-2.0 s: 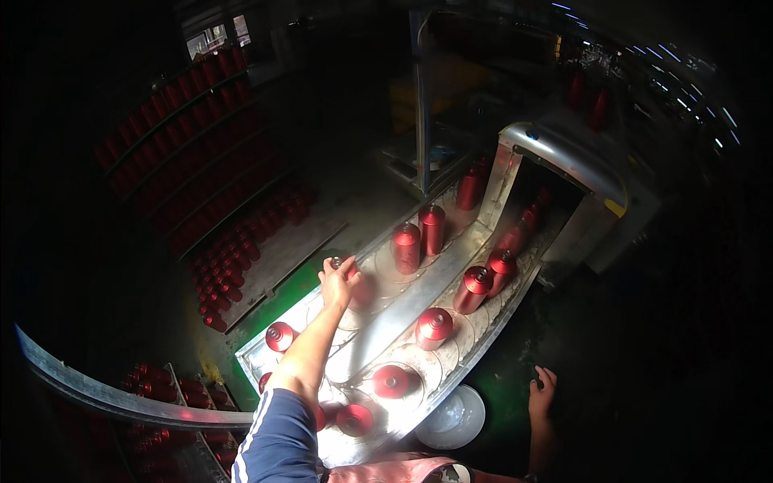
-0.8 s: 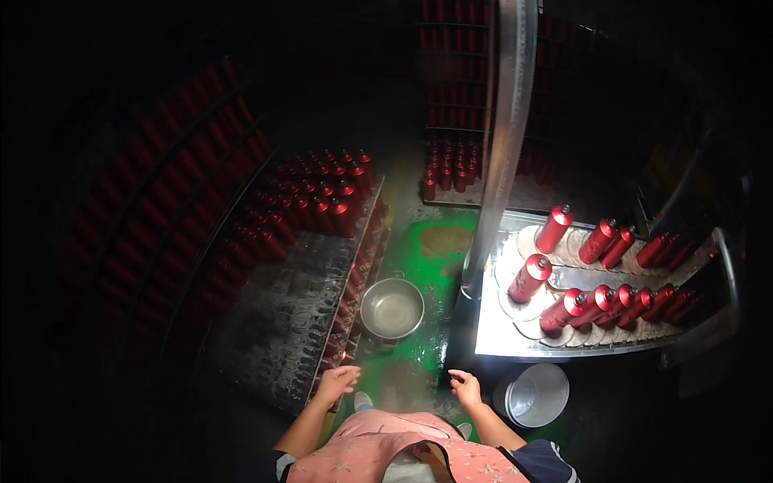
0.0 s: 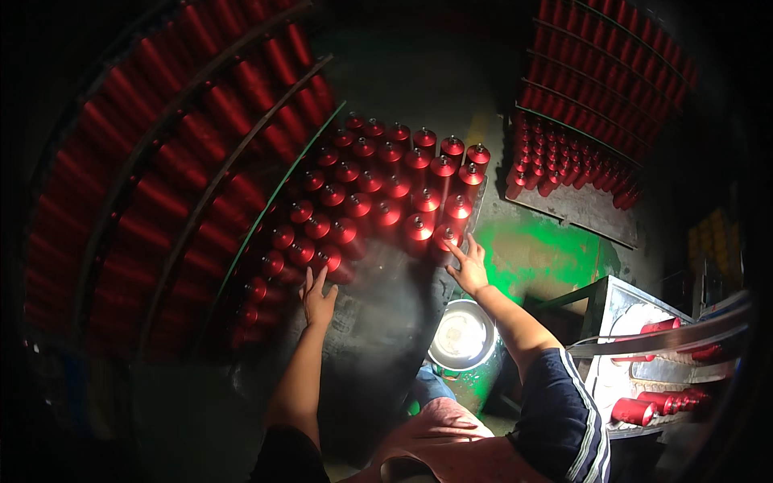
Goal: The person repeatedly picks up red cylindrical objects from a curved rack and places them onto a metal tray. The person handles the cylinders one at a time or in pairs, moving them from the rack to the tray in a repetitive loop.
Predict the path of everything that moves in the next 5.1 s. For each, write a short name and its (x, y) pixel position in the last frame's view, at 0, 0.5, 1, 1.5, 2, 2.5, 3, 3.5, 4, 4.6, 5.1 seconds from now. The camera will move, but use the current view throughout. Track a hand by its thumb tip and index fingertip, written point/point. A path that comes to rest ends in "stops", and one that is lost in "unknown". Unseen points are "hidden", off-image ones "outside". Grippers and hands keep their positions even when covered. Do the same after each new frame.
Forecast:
red metal bottle: (327, 260) (335, 263) (389, 362) outside (587, 475) (620, 445) (626, 445) (649, 435) (670, 403) (683, 398) hidden
red metal bottle: (446, 240) (449, 241) (504, 368) outside (600, 468) (631, 478) (646, 449) (684, 386) hidden hidden hidden
left hand: (335, 289)/(326, 267) (351, 272)/(347, 254) (373, 356)/(372, 340) (545, 472)/(556, 451) (605, 459)/(598, 463) (622, 438)/(622, 447) (628, 441)/(623, 445) (661, 415)/(658, 405) (661, 410)/(669, 402) (672, 412)/(682, 403) (637, 457)/(637, 452)
right hand: (448, 269)/(446, 242) (439, 258)/(435, 236) (510, 376)/(523, 357) outside (600, 472)/(601, 462) (631, 478)/(640, 462) (647, 462)/(648, 454) (686, 381)/(692, 377) (681, 379)/(687, 372) (683, 387)/(687, 387) (602, 454)/(604, 448)

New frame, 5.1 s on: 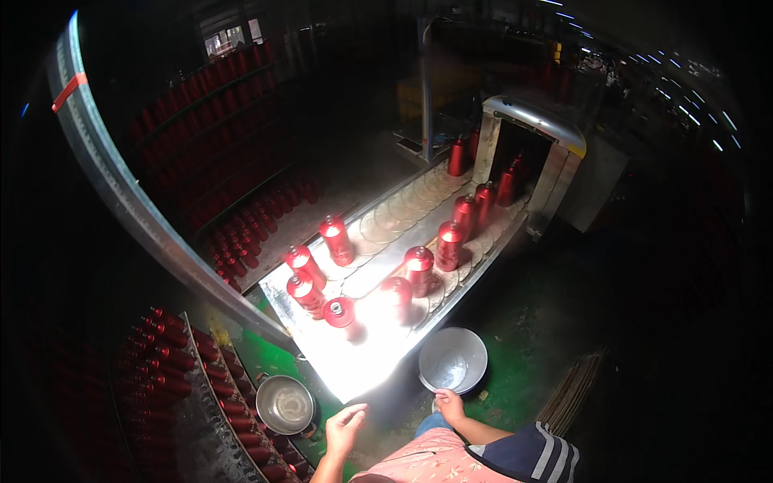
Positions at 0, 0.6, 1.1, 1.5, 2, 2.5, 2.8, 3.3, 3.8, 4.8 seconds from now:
red metal bottle: hidden (147, 451) (147, 451) (157, 393) (186, 416) (184, 393) (188, 387) (193, 391) (249, 393) (393, 252)
red metal bottle: hidden (175, 367) (175, 367) (176, 363) (203, 363) (207, 346) (207, 343) (203, 358) (380, 348) (416, 223)
left hand: (362, 413)/(364, 406) outside (171, 402)/(159, 395) (182, 398)/(170, 390) (185, 421)/(188, 413) (208, 393)/(210, 381) (209, 388)/(211, 377) (210, 392)/(217, 379) (223, 384)/(239, 373) (276, 414)/(275, 403)
right hand: (435, 402)/(434, 393) (258, 399)/(251, 393) (183, 376)/(169, 368) (184, 374)/(172, 369) (203, 340)/(211, 336) (217, 345)/(210, 357) (217, 343)/(209, 356) (215, 353)/(203, 362) (421, 334)/(406, 327) (411, 332)/(402, 315)

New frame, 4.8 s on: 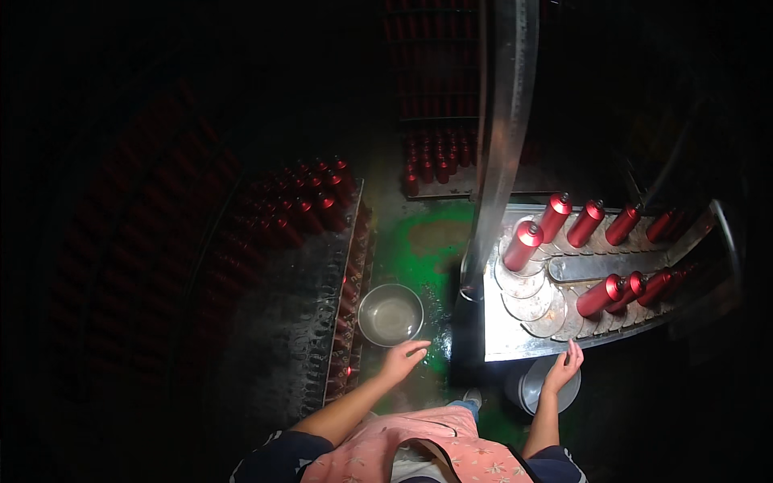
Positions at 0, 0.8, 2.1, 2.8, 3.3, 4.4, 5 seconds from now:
red metal bottle: hidden (206, 336) (365, 381) (534, 381) (573, 366) (617, 276) (642, 275)
red metal bottle: hidden (218, 299) (442, 368) (576, 415) (611, 410) (658, 272) hidden
left hand: (424, 353)/(427, 343) (217, 335)/(204, 325) (348, 380)/(353, 360) (566, 374)/(564, 379) (589, 379)/(594, 376) (629, 291)/(635, 274) (644, 314)/(647, 296)
right hand: (565, 354)/(571, 340) (225, 309)/(211, 304) (448, 393)/(445, 363) (591, 398)/(580, 390) (625, 391)/(622, 379) (653, 275)/(656, 263) (659, 263)/(661, 257)

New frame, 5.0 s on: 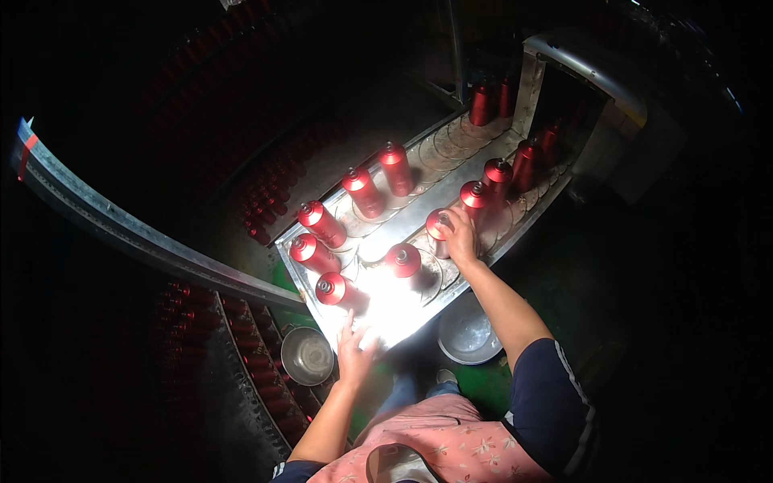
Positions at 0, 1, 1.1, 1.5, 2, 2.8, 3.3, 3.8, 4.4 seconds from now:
red metal bottle: hidden (197, 448) (197, 448) (195, 447) (206, 447) (268, 477) (361, 419) (461, 367) (510, 323)
red metal bottle: hidden (179, 406) (179, 406) (177, 401) (182, 403) outside (482, 435) (559, 381) (605, 332)
left hand: (377, 338)/(372, 318) (243, 468)/(241, 466) (241, 469)/(239, 466) (212, 444)/(201, 444) (220, 449)/(211, 448) (245, 449)/(264, 421) (414, 400)/(421, 396) (498, 359)/(502, 358) (535, 305)/(543, 309)
right hand: (438, 226)/(444, 212) (238, 400)/(228, 397) (232, 402)/(221, 399) (196, 406)/(185, 400) (203, 406)/(193, 404) (380, 473)/(381, 436) (499, 386)/(480, 389) (550, 340)/(546, 338) (603, 304)/(590, 291)

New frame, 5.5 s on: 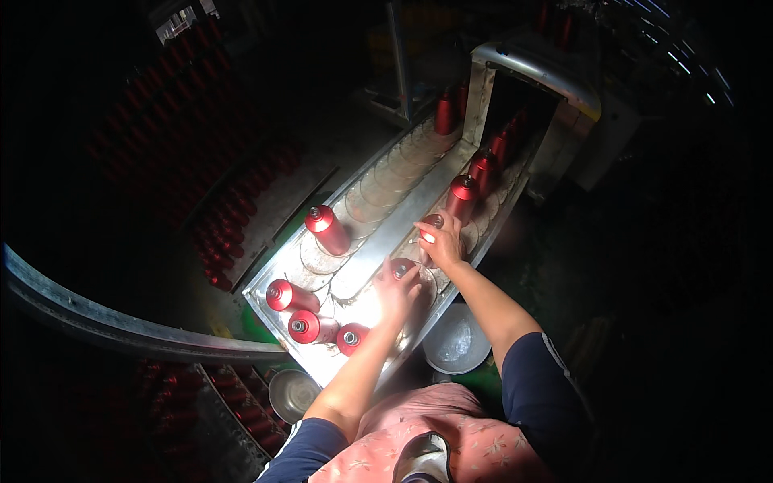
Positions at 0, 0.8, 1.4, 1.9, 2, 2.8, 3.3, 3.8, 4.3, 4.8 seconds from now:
red metal bottle: (222, 448) (222, 448) (222, 448) (253, 476) (255, 479) (294, 440) (244, 416) (225, 415) (269, 419) (367, 302)
red metal bottle: (211, 373) (211, 373) (211, 373) (229, 378) (228, 381) (241, 375) (222, 370) (208, 379) (371, 406) (412, 254)
left hand: (414, 287)/(414, 267) (354, 441)/(353, 432) outside (202, 475)/(190, 476) (201, 475)/(190, 476) (216, 476)/(216, 460) (223, 434)/(218, 423) (215, 429)/(218, 416) (221, 425)/(238, 417) (373, 316)/(364, 286)
right hand: (421, 242)/(417, 225) (423, 393)/(407, 392) (253, 432)/(241, 430) (185, 418)/(170, 414) (184, 418)/(170, 415) (183, 408)/(185, 408) (199, 392)/(197, 401) (196, 394)/(193, 403) (368, 401)/(346, 399) (397, 266)/(390, 240)

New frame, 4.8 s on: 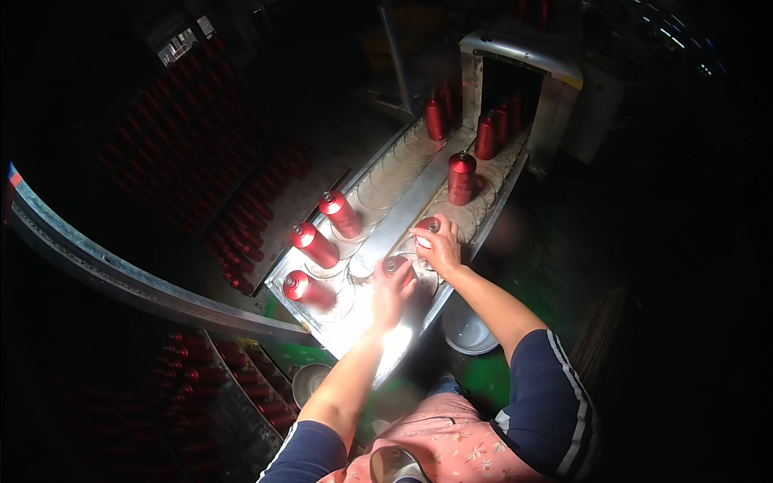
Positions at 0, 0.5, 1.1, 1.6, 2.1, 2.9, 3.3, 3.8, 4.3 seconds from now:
red metal bottle: (396, 277) (417, 255) hidden hidden hidden hidden hidden hidden hidden
red metal bottle: (428, 238) (444, 227) hidden hidden hidden hidden hidden hidden hidden
red metal bottle: (212, 472) (212, 472) (212, 472) (202, 466) (208, 466) (248, 442) (240, 432) (237, 426) (298, 418)
red metal bottle: (209, 453) (209, 453) (209, 453) (202, 447) (205, 445) (227, 398) (229, 393) (236, 396) (363, 373)
left hand: (409, 280)/(401, 260) (350, 394)/(349, 384) outside (216, 462)/(202, 461) (217, 464)/(208, 463) (251, 442)/(251, 431) (248, 429)/(246, 419) (244, 422)/(247, 409) (267, 411)/(281, 397)
right hand: (420, 246)/(415, 228) (451, 312)/(445, 300) (260, 436)/(246, 435) (214, 454)/(202, 453) (216, 450)/(205, 451) (234, 396)/(234, 402) (235, 389)/(231, 402) (246, 391)/(239, 401) (379, 366)/(366, 364)

